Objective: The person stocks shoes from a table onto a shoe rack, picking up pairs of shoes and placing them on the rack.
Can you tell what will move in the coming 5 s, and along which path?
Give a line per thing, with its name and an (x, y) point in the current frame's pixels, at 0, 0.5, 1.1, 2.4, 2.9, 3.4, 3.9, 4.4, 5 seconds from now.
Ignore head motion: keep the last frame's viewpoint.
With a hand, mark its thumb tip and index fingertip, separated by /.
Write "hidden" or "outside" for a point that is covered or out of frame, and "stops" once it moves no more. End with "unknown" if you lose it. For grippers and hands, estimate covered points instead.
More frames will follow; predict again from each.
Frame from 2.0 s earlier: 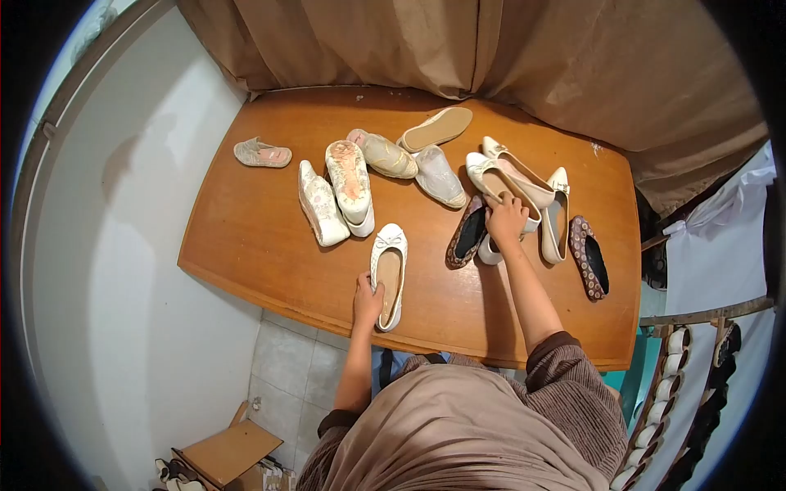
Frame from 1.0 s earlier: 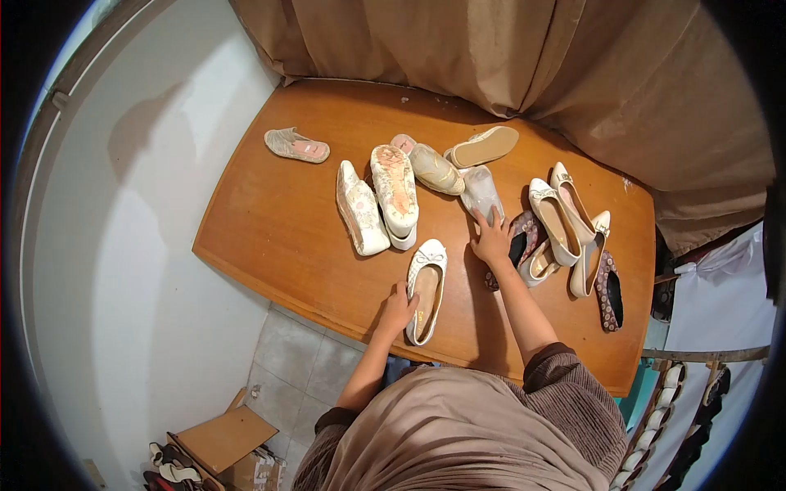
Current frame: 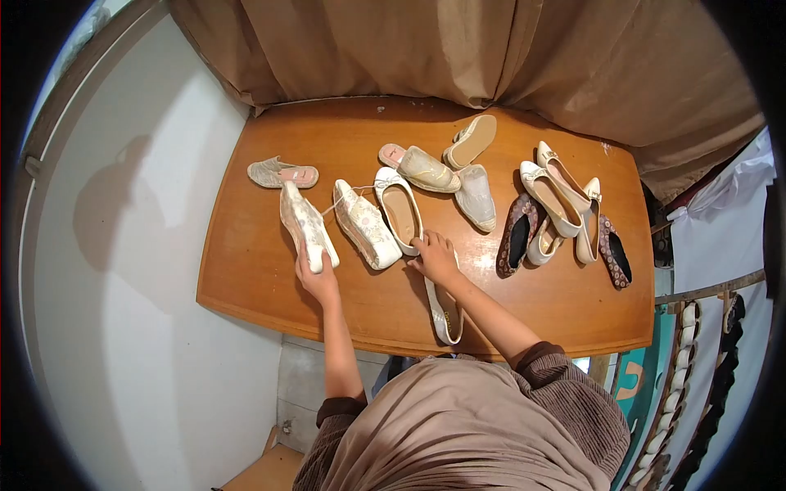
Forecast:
white quilted ballet flat with bow: (399, 211) (415, 214) (482, 265) (504, 302) (496, 295) (483, 284) (477, 278) (477, 284) (479, 288)
cream floral lace shoe: (307, 227) (325, 225) stops
left hand: (324, 254)/(303, 241) (357, 258)/(337, 244) (473, 290)/(468, 270) (497, 289)/(489, 291) (490, 285)/(483, 290) (446, 291)/(450, 296) (407, 305)/(412, 308) (397, 294)/(401, 298) (416, 297)/(419, 304)
right hand: (414, 260)/(412, 238) (439, 263)/(441, 253) (499, 282)/(511, 264) (510, 269)/(520, 235) (516, 277)/(528, 247) (500, 285)/(507, 283) (458, 297)/(475, 300) (457, 317)/(471, 317) (463, 310)/(467, 311)

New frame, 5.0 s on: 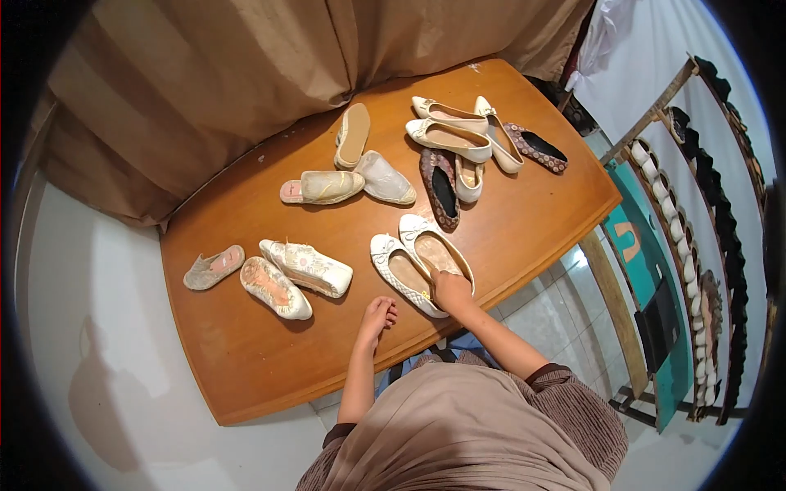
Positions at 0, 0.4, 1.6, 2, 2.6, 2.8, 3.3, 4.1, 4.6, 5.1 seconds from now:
white quilted ballet flat with bow: (407, 275) (408, 271) (618, 316) (658, 302) (692, 267) (690, 269) (684, 273) (692, 270) (693, 262) (693, 262)
white quilted ballet flat with bow: (436, 254) (455, 248) (652, 334) (681, 320) (707, 286) (706, 284) (703, 285) stops
left hand: (387, 298)/(394, 302) (405, 276)/(433, 269) (631, 324)/(639, 334) (669, 297)/(674, 314) (703, 259)/(700, 265) (701, 263)/(696, 262) (697, 260)/(691, 260) (702, 259)/(700, 258) (687, 260)/(687, 254) (644, 307)/(640, 303)
right hand: (435, 281)/(439, 279) (456, 286)/(460, 284) (642, 356)/(641, 359) (676, 332)/(675, 335) (706, 284)/(705, 287) (707, 279)/(706, 283) (704, 269)/(703, 274) (709, 270)/(708, 274) (700, 273)/(700, 277) (663, 304)/(658, 307)

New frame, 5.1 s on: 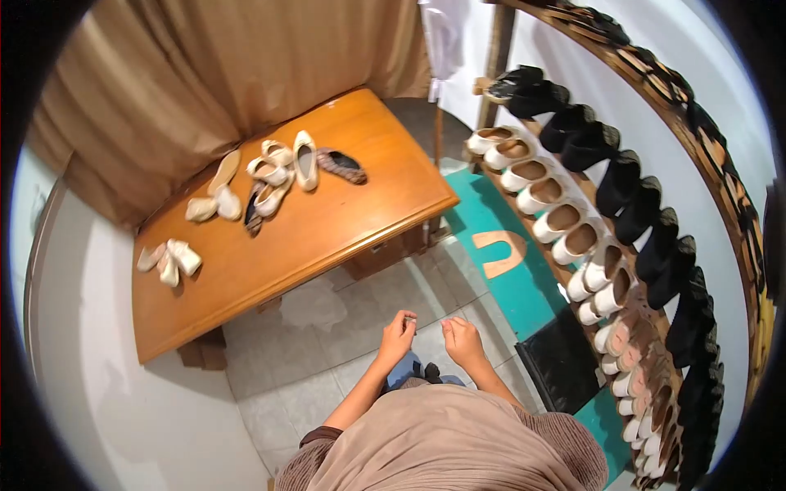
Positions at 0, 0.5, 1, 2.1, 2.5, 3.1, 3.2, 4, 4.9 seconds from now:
maroon patterned flat with black lining: (254, 209) (254, 209) (254, 209) (228, 245) (241, 250) (229, 248) (230, 247) (217, 241) (207, 241)
left hand: (413, 322)/(415, 317) (290, 349)/(295, 346) (222, 350)/(227, 349) (230, 272)/(231, 274) (242, 242)/(233, 237) (237, 244)/(232, 240) (239, 244)/(234, 240) (235, 237)/(229, 230) (236, 242)/(230, 231)
right hand: (444, 323)/(445, 327) (302, 337)/(313, 340) (231, 322)/(228, 317) (238, 268)/(241, 268) (241, 237)/(239, 221) (236, 231)/(231, 219) (237, 233)/(232, 221) stops

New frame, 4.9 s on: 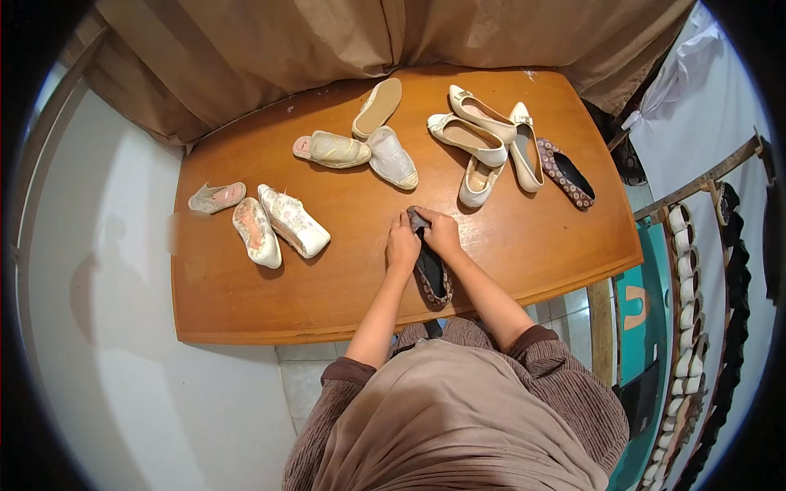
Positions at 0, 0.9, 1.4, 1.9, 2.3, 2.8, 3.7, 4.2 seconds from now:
maroon patterned flat with black lining: (430, 259) (421, 240) stops
maroon patterned flat with black lining: (566, 173) (566, 173) (563, 191) (446, 229) (406, 233) (410, 241) (416, 248) (424, 235)
left hand: (410, 230)/(400, 209) (389, 233)/(387, 233) (411, 253)/(412, 251) (448, 235)/(403, 208) (391, 231)/(353, 208) (398, 228)/(374, 205) (400, 237)/(384, 222) (409, 254)/(407, 261)
right hand: (427, 228)/(419, 206) (553, 199)/(559, 187) (563, 216)/(570, 213) (468, 277)/(474, 276) (440, 239)/(443, 212) (413, 227)/(413, 181) (425, 226)/(423, 198) (438, 208)/(437, 192)

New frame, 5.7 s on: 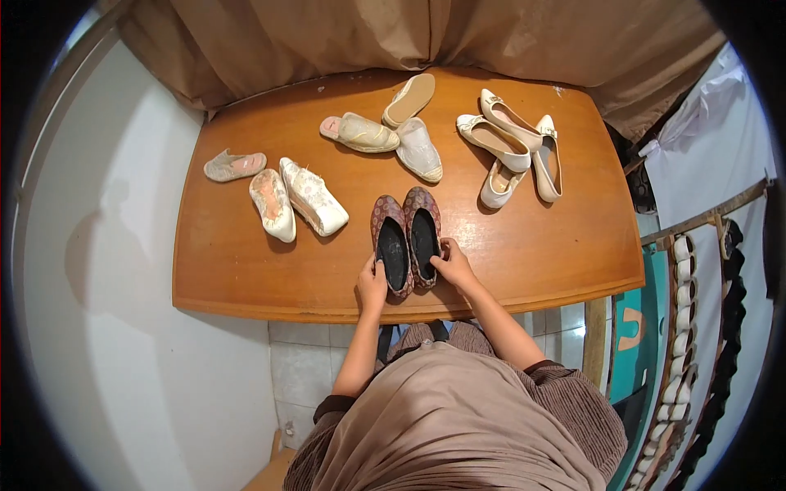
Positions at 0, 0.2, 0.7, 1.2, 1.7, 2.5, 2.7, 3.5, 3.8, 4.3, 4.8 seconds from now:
maroon patterned flat with black lining: (392, 245) (389, 238) (469, 254) (553, 391) outside outside outside hidden hidden hidden hidden
maroon patterned flat with black lining: (422, 237) (423, 231) (500, 269) (550, 405) outside outside outside hidden hidden hidden hidden
left hand: (381, 261)/(378, 252) (376, 256)/(375, 244) (444, 272)/(447, 246) (525, 391)/(541, 366) outside outside outside unknown
right hand: (430, 259)/(439, 242) (430, 260)/(441, 238) (485, 306)/(513, 290) (521, 427)/(544, 427) outside outside outside unknown

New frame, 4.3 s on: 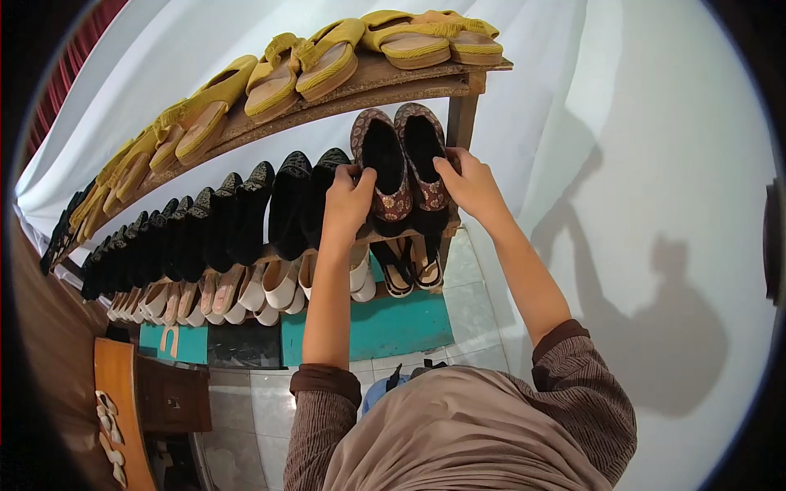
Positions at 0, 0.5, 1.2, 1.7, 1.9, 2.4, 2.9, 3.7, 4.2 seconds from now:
maroon patterned flat with black lining: (382, 164) (381, 163) (377, 164) (377, 166) (375, 167) (368, 171) (364, 168) (367, 168) (377, 161)
left hand: (370, 170)/(361, 172) (366, 168)/(361, 169) (364, 177)/(362, 173) (358, 181)/(359, 176) (356, 188)/(352, 179) (372, 225)/(347, 191) (388, 211)/(372, 180) (397, 206)/(376, 179) (404, 210)/(392, 182)
right hand: (435, 158)/(449, 155) (438, 156)/(451, 153) (440, 159)/(443, 151) (466, 167)/(454, 158) (467, 180)/(462, 166) (441, 228)/(447, 209) (412, 210)/(414, 176) (414, 188)/(443, 173) (415, 185)/(444, 167)

